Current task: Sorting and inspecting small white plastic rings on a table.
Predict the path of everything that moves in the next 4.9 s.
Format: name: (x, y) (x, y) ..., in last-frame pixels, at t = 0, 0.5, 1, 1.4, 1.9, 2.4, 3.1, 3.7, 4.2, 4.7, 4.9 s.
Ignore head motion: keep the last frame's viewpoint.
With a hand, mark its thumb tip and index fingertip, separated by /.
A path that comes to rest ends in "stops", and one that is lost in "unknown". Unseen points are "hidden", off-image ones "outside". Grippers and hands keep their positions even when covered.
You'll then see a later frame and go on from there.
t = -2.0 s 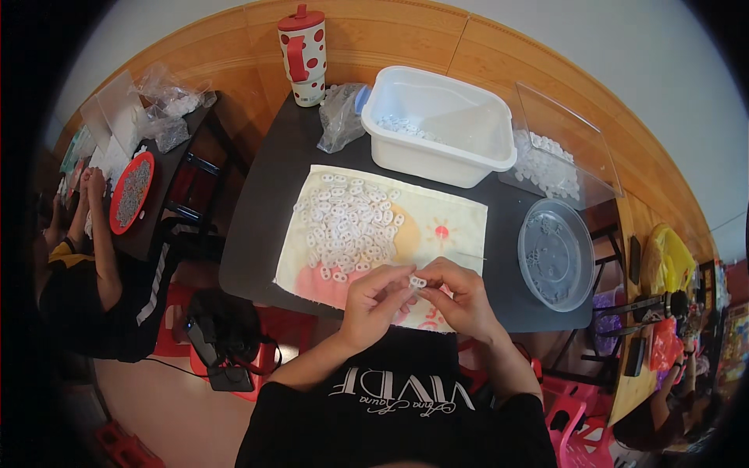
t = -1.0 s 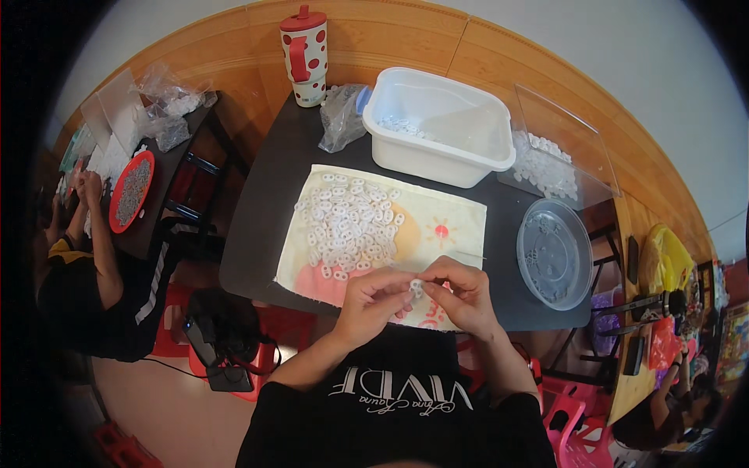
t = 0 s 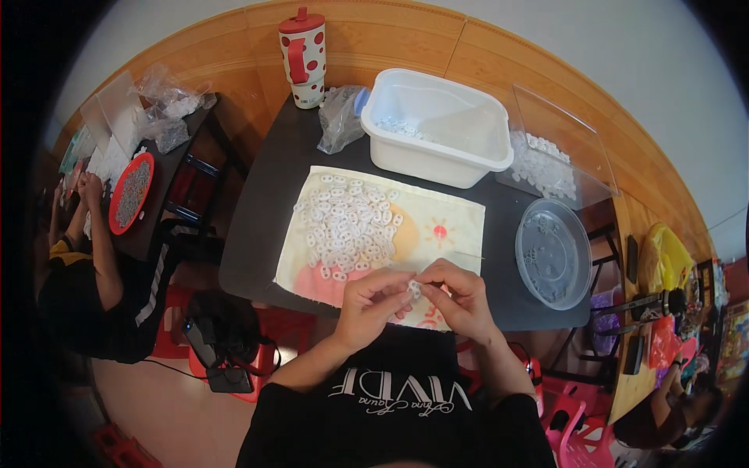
small white plastic ring: (414, 287) (409, 290) (399, 289) (399, 291) (401, 291) hidden hidden hidden (407, 292) stops
left hand: (408, 298)/(415, 276) (399, 296)/(408, 276) (395, 296)/(399, 283) (393, 297)/(399, 284) (394, 298)/(404, 279) (390, 303)/(397, 292) (388, 308)/(392, 302) (388, 308)/(391, 302) (401, 299)/(408, 279) (406, 300)/(413, 283) (406, 300)/(413, 284)
right hand: (425, 290)/(417, 280) (418, 292)/(413, 284) (413, 293)/(407, 288) (412, 295)/(406, 289) (414, 296)/(409, 291) (415, 305)/(407, 300) (413, 313)/(406, 305) (414, 314)/(408, 309) (415, 294)/(412, 288) stops

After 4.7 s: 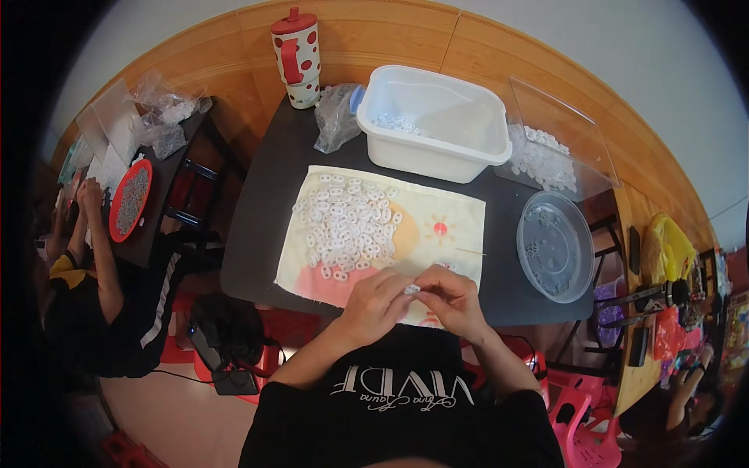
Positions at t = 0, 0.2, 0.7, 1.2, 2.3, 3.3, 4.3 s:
small white plastic ring: (412, 289) (412, 290) (409, 295) (412, 297) hidden hidden (410, 306)
left hand: (408, 297)/(414, 280) (408, 297)/(414, 281) (401, 299)/(406, 290) (401, 301)/(405, 296) (393, 304)/(402, 293) (395, 306)/(395, 301) (408, 311)/(411, 294)
right hand: (419, 296)/(415, 288) (420, 294)/(418, 289) (416, 299)/(416, 291) (412, 305)/(418, 292) (415, 303)/(411, 295) (417, 316)/(409, 306) (418, 306)/(416, 303)

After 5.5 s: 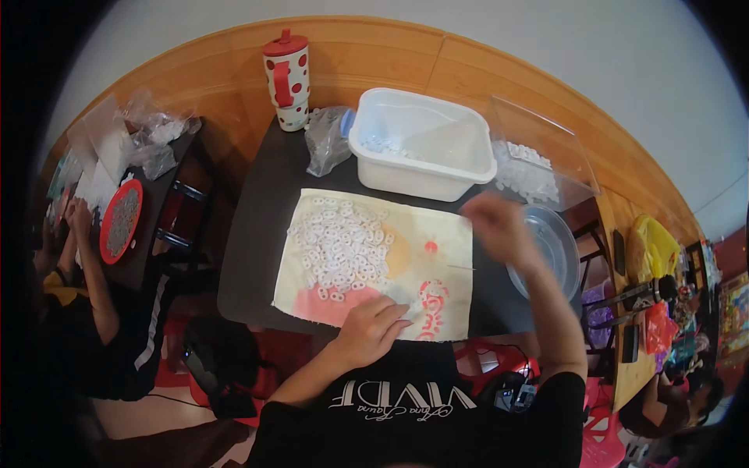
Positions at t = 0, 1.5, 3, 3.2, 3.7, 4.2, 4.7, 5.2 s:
small white plastic ring: hidden hidden (391, 300) (402, 301) (415, 302) stops
left hand: (404, 321)/(405, 307) (399, 315)/(407, 299) (386, 308)/(393, 299) (398, 309)/(404, 299) (412, 311)/(418, 298) (409, 309)/(418, 296) (408, 309)/(418, 291) (410, 308)/(418, 289)
right hand: (469, 216)/(465, 212) (424, 314)/(424, 309) (516, 263)/(515, 256) (543, 275)/(541, 271) (532, 275)/(529, 274) (523, 270)/(520, 265) (427, 303)/(427, 299) (426, 305)/(426, 301)

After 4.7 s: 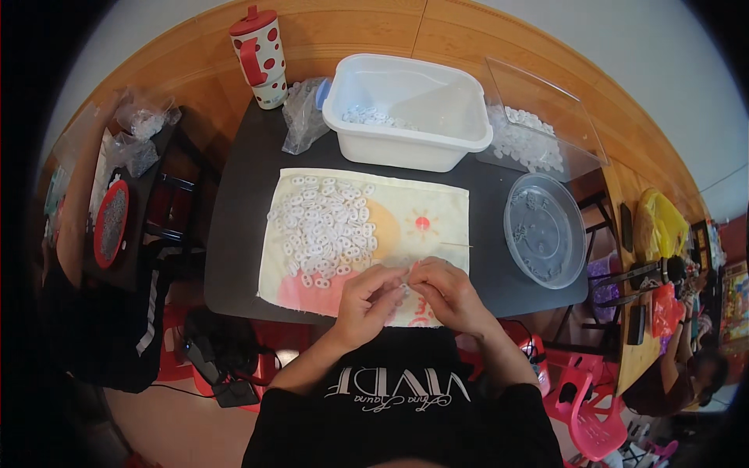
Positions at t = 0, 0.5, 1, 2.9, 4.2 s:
right hand: (417, 286)/(417, 282) (417, 288)/(416, 284) (413, 287)/(413, 285) (416, 276)/(403, 264) (410, 292)/(403, 282)

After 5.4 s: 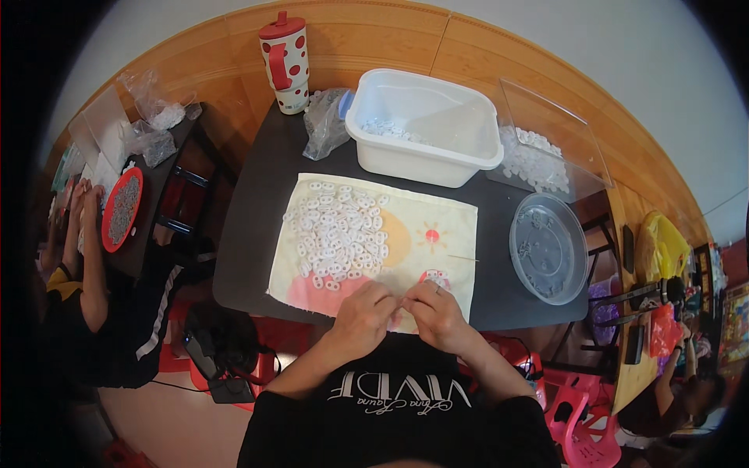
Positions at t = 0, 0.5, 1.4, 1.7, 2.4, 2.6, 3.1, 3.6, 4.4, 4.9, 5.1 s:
small white plastic ring: hidden hidden hidden hidden (388, 286) (392, 281) (400, 283) (404, 287) stops
left hand: (391, 312)/(398, 303) (392, 313)/(396, 307) (391, 313)/(401, 304) (391, 315)/(399, 308) (386, 290)/(390, 284) (389, 286)/(393, 276) (397, 290)/(400, 281) (399, 293)/(403, 284) stops
right hand: (414, 311)/(405, 303) (415, 318)/(406, 309) (427, 256)/(420, 250) (396, 273)/(393, 266) (513, 263)/(514, 254) (539, 276)/(540, 265) (534, 266)/(536, 261) (528, 264)/(529, 261) (535, 263)/(530, 255) (541, 261)/(541, 261) (539, 261)/(542, 262)

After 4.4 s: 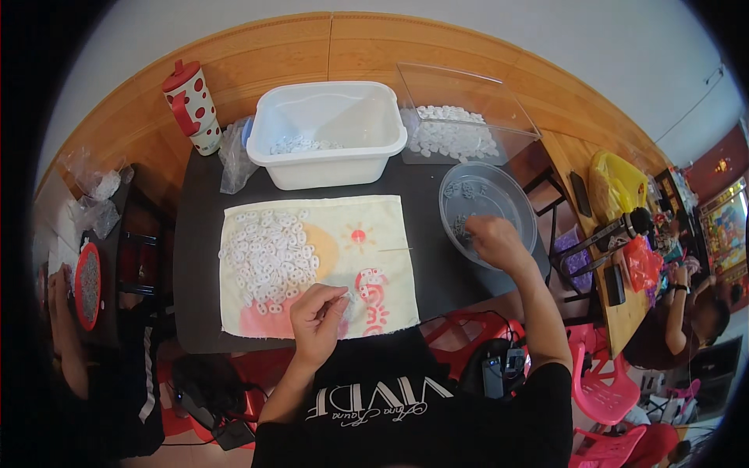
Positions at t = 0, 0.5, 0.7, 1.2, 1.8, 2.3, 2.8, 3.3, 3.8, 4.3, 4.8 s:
right hand: (478, 235)/(471, 228) (484, 231)/(484, 230) (482, 231)/(485, 232) (483, 230)/(481, 228) (503, 243)/(500, 237) (505, 241)/(498, 234) (513, 220)/(510, 217) (376, 286)/(372, 284) (361, 292)/(360, 291) stops

